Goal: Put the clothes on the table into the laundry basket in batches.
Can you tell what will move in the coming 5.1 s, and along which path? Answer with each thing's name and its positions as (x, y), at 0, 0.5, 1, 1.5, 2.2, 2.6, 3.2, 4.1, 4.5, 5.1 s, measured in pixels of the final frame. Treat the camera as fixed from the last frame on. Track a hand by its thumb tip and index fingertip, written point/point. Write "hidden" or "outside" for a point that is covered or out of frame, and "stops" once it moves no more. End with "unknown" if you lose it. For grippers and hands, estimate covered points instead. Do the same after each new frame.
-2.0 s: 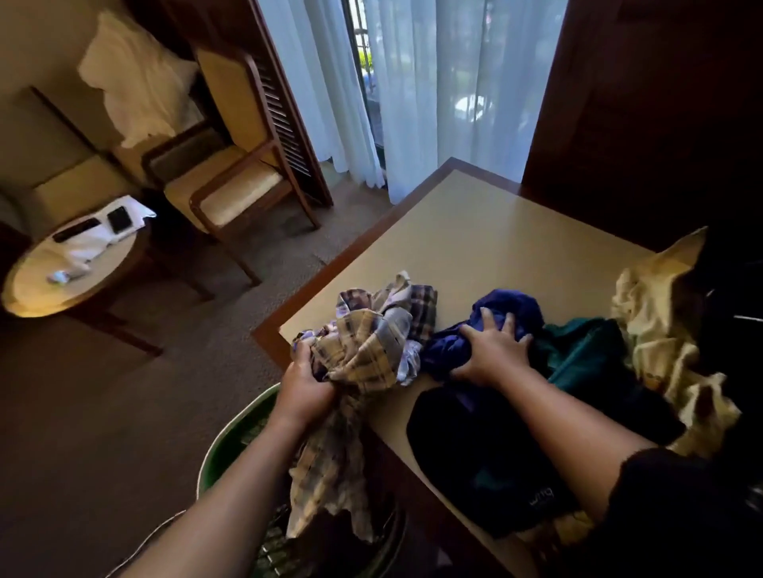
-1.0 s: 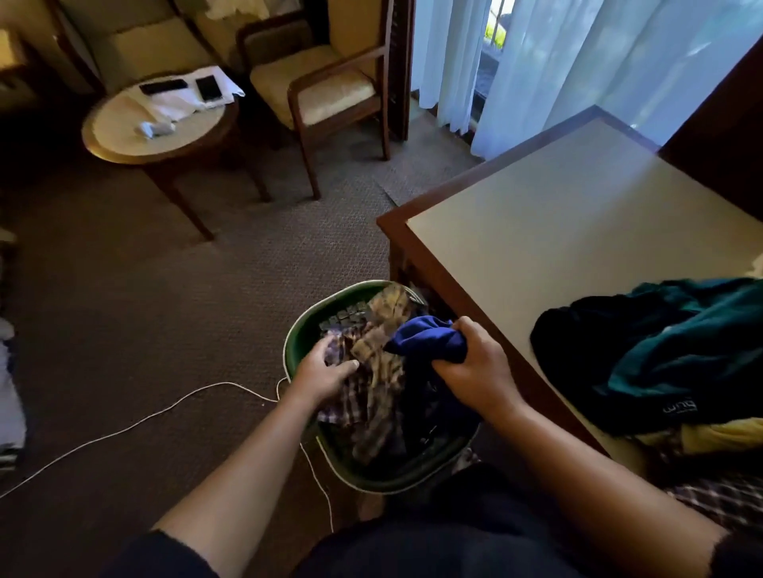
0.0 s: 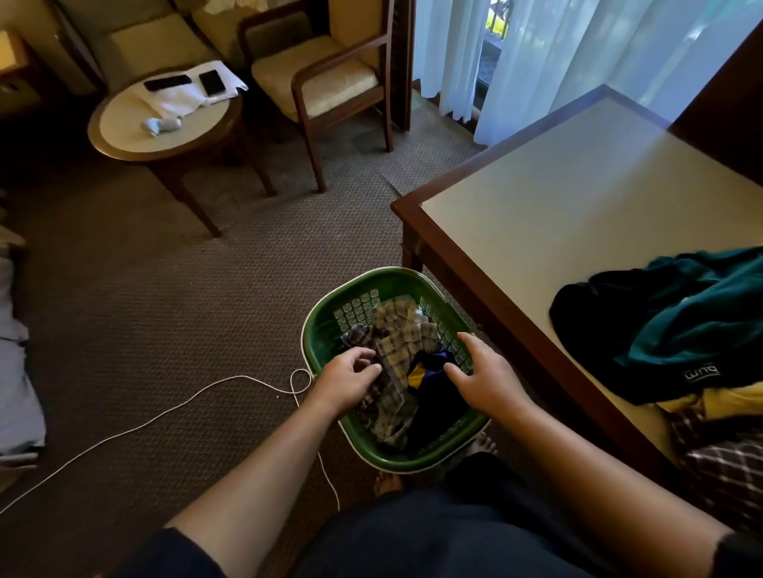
teal and black garment: (668, 322) (668, 322) (657, 331) (612, 297) (562, 279) (481, 263) (502, 263) (430, 329) (381, 349) (353, 357)
yellow T-shirt: (727, 402) (727, 402) (727, 402) (727, 402) outside (643, 342) (644, 336) (555, 335) (491, 366) (430, 372)
left hand: (380, 363)/(377, 352) (563, 311)/(567, 287) (603, 335)/(640, 296) (672, 221)/(660, 213) (633, 247)/(635, 241) (571, 309)/(574, 256) (574, 302)/(601, 231) (459, 348)/(465, 324) (384, 368)/(387, 335) (355, 392)/(348, 359)
right hand: (445, 361)/(461, 327) (578, 324)/(596, 296) (698, 363)/(710, 293) (742, 270)/(737, 267) (758, 292)/outside (661, 343)/(687, 287) (650, 327)/(715, 266) (552, 334)/(555, 297) (482, 382)/(481, 342) (421, 401)/(415, 350)

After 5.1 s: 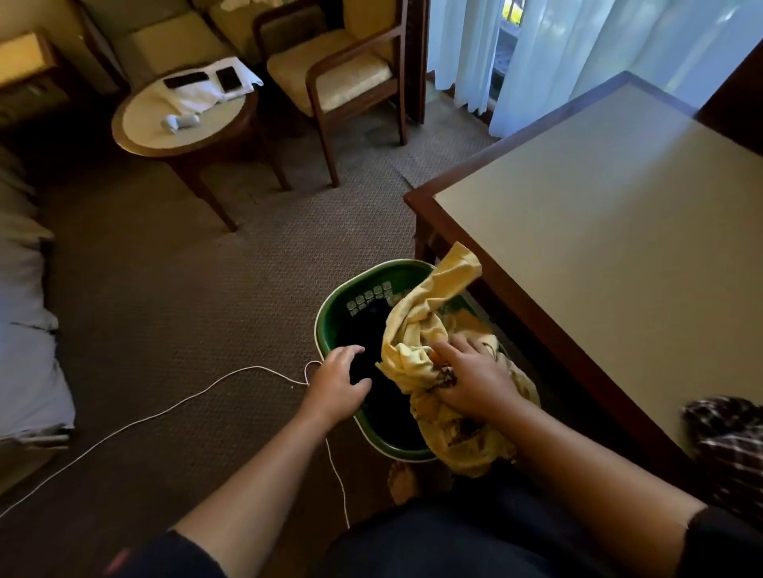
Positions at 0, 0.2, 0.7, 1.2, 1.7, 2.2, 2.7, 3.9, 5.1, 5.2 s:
yellow T-shirt: (444, 364) (424, 372) (415, 353) stops
left hand: (369, 379)/(363, 348) (364, 395)/(360, 366) (375, 399)/(372, 375) (394, 357)/(377, 332) (403, 365)/(384, 341) (402, 368)/(383, 345) (420, 419)/(402, 391) (434, 342)/(430, 316) outside outside
right hand: (434, 390)/(429, 340) (435, 385)/(435, 344) (438, 400)/(436, 367) (413, 360)/(407, 318) (414, 365)/(400, 335) (412, 368)/(403, 338) (441, 419)/(418, 386) (449, 358)/(446, 319) outside outside

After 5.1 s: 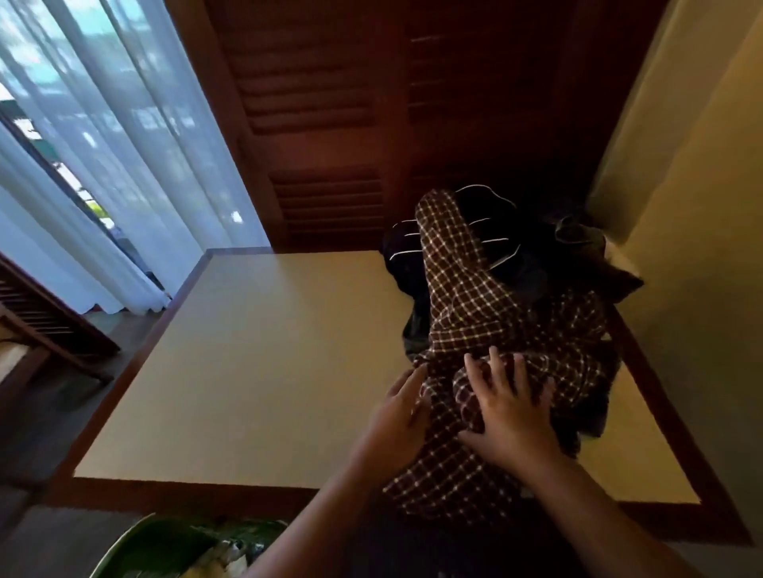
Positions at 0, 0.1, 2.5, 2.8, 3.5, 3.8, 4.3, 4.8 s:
brown checked shirt: (489, 358) (489, 358) hidden (368, 347) (310, 375) (285, 399) (251, 423) (260, 434)
navy jacket with white piping: (483, 238) (483, 238) (483, 238) (483, 238) (421, 290) (416, 332) (373, 401) (364, 433)
right hand: (455, 427)/(471, 351) (475, 419)/(479, 373) unknown

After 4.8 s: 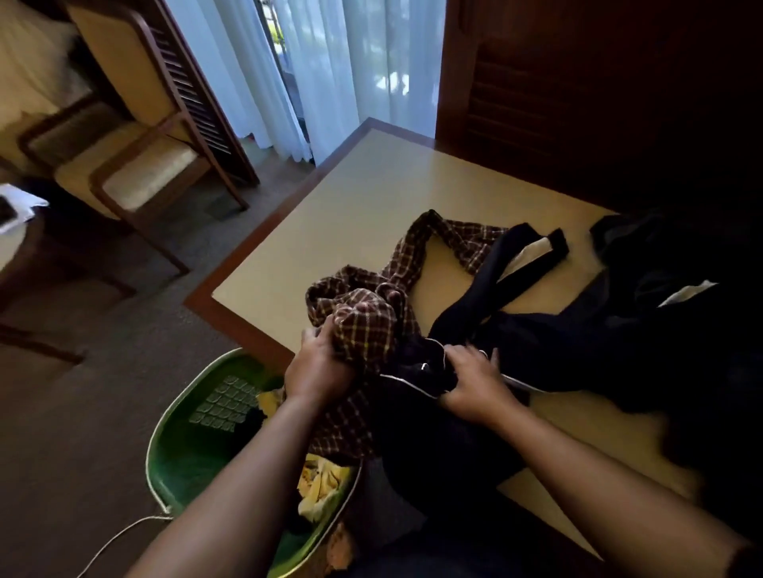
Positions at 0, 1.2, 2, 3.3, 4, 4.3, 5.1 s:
brown checked shirt: (361, 334) hidden (231, 428) stops
navy jacket with white piping: (459, 387) (261, 453) (306, 463) stops
left hand: (361, 354)/(344, 314) (77, 488)/(96, 473) (205, 482)/(215, 459) (280, 466)/(237, 436) (301, 456)/(262, 438) (294, 489)/(268, 474) (223, 452)/(216, 422)
right hand: (425, 390)/(433, 358) (127, 537)/(126, 502) (255, 503)/(251, 463) (295, 453)/(250, 423) (302, 453)/(282, 429) (315, 471)/(298, 447) (230, 449)/(220, 413)

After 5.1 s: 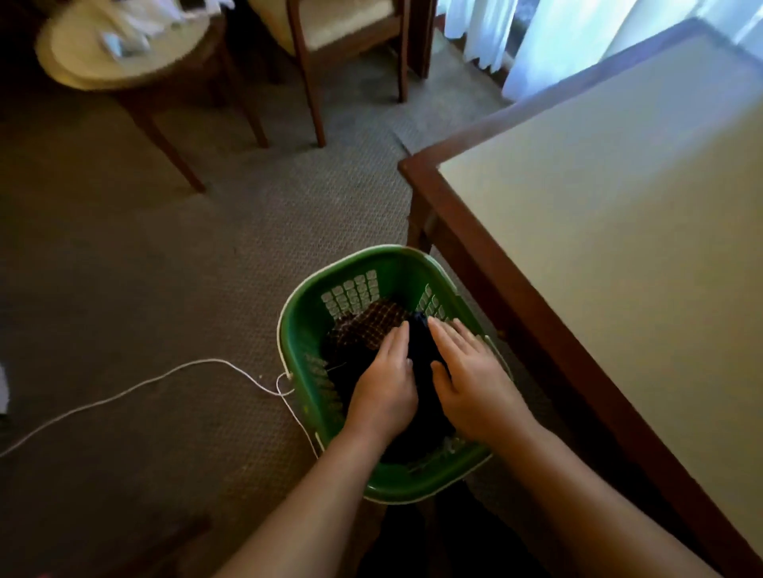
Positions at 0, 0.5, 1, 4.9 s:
left hand: (410, 355)/(405, 317) (550, 340)/(580, 275) outside outside
right hand: (434, 358)/(431, 311) (607, 377)/(635, 304) outside outside

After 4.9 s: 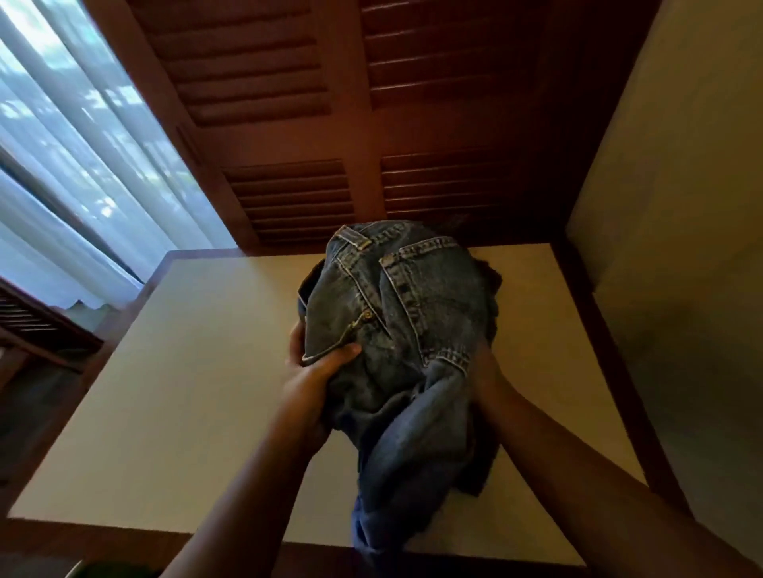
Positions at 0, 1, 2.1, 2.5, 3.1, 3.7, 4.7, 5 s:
blue denim jeans: (399, 346) (354, 369) (205, 448) outside outside outside hidden hidden
dark gray trousers: (486, 286) (442, 289) (348, 336) (229, 415) (161, 510) (149, 510) (232, 388) (232, 383)
left hand: (362, 350)/(329, 314) (393, 451)/(323, 366) (181, 519)/(158, 484) outside outside (88, 556)/(11, 529) (281, 398)/(265, 348) (273, 402)/(207, 368)
right hand: (457, 327)/(450, 320) (420, 315)/(490, 296) (310, 414)/(314, 394) (161, 525)/(165, 497) outside/(116, 549) (134, 549)/(167, 507) (322, 326)/(322, 291) (324, 326)/(325, 319)

